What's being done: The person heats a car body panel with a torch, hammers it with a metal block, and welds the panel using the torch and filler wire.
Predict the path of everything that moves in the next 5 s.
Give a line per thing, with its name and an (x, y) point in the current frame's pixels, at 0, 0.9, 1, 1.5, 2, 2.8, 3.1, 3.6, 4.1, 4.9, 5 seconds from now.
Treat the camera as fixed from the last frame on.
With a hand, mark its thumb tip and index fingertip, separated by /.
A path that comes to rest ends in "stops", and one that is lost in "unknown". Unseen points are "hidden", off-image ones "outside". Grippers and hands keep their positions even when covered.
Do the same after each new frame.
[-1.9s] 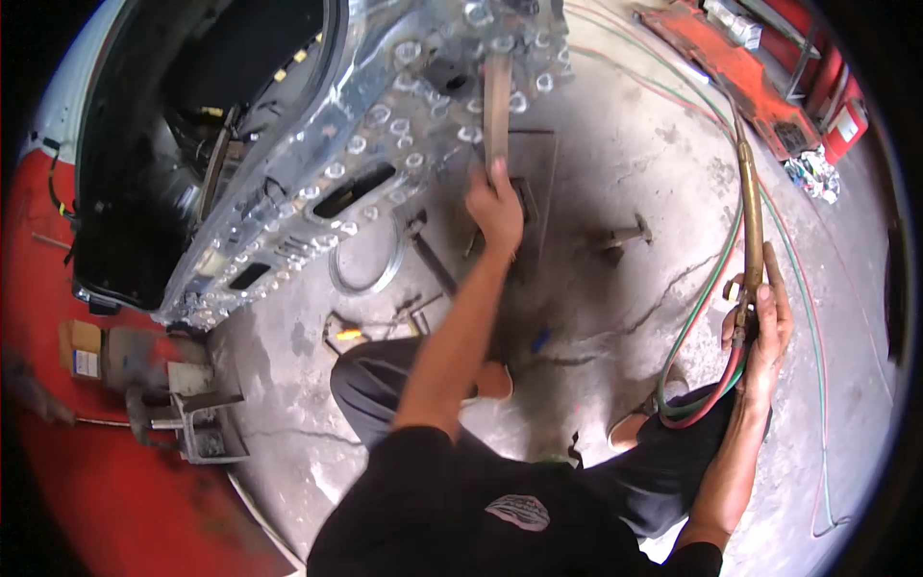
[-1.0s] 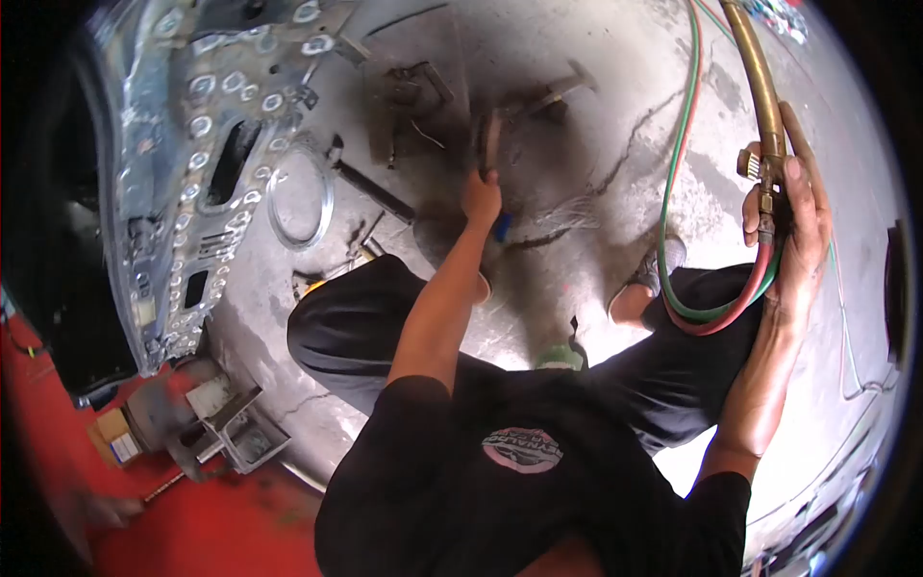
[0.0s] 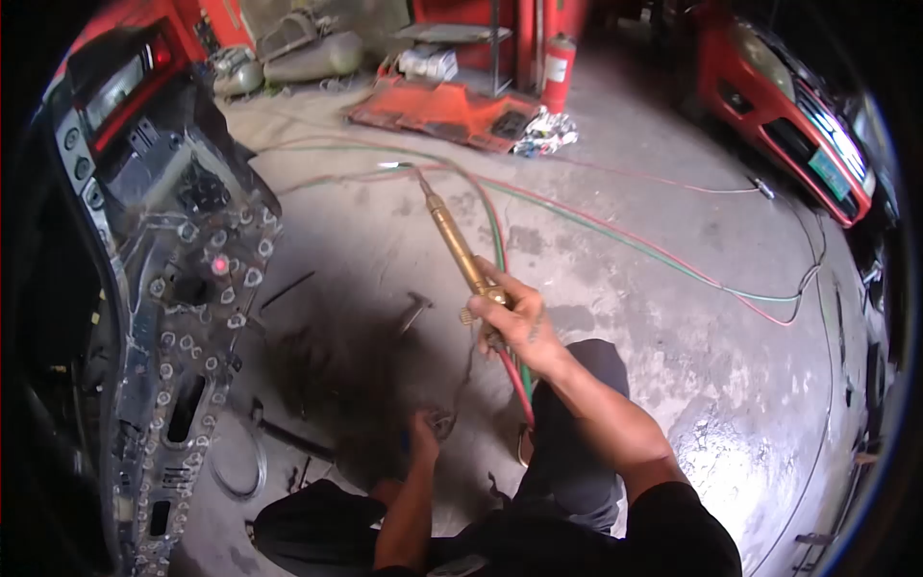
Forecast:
brass gas welding torch: (460, 251) (389, 321) (369, 331) (270, 344) (268, 334) (275, 339) (277, 336) (272, 333) stops
looped bundle of filler wire: (438, 423) (238, 417) (229, 424) (193, 408) (235, 399) (236, 399) (226, 397) (226, 388) (220, 411) (206, 379) (208, 378)
left hand: (427, 407)/(433, 401) (252, 422)/(248, 411) (247, 431)/(238, 417) (206, 414)/(189, 403) (244, 409)/(230, 404) (218, 424)/(216, 414) (199, 432)/(205, 412) (220, 430)/(214, 405) (246, 439)/(236, 423) (230, 405)/(220, 393) (233, 406)/(224, 396)
right hand: (472, 302)/(475, 263) (440, 386)/(426, 330) (428, 396)/(410, 341) (334, 411)/(313, 353) (326, 392)/(303, 344) (330, 396)/(308, 345) (338, 393)/(312, 341) (331, 394)/(310, 342) (326, 391)/(303, 343) stops

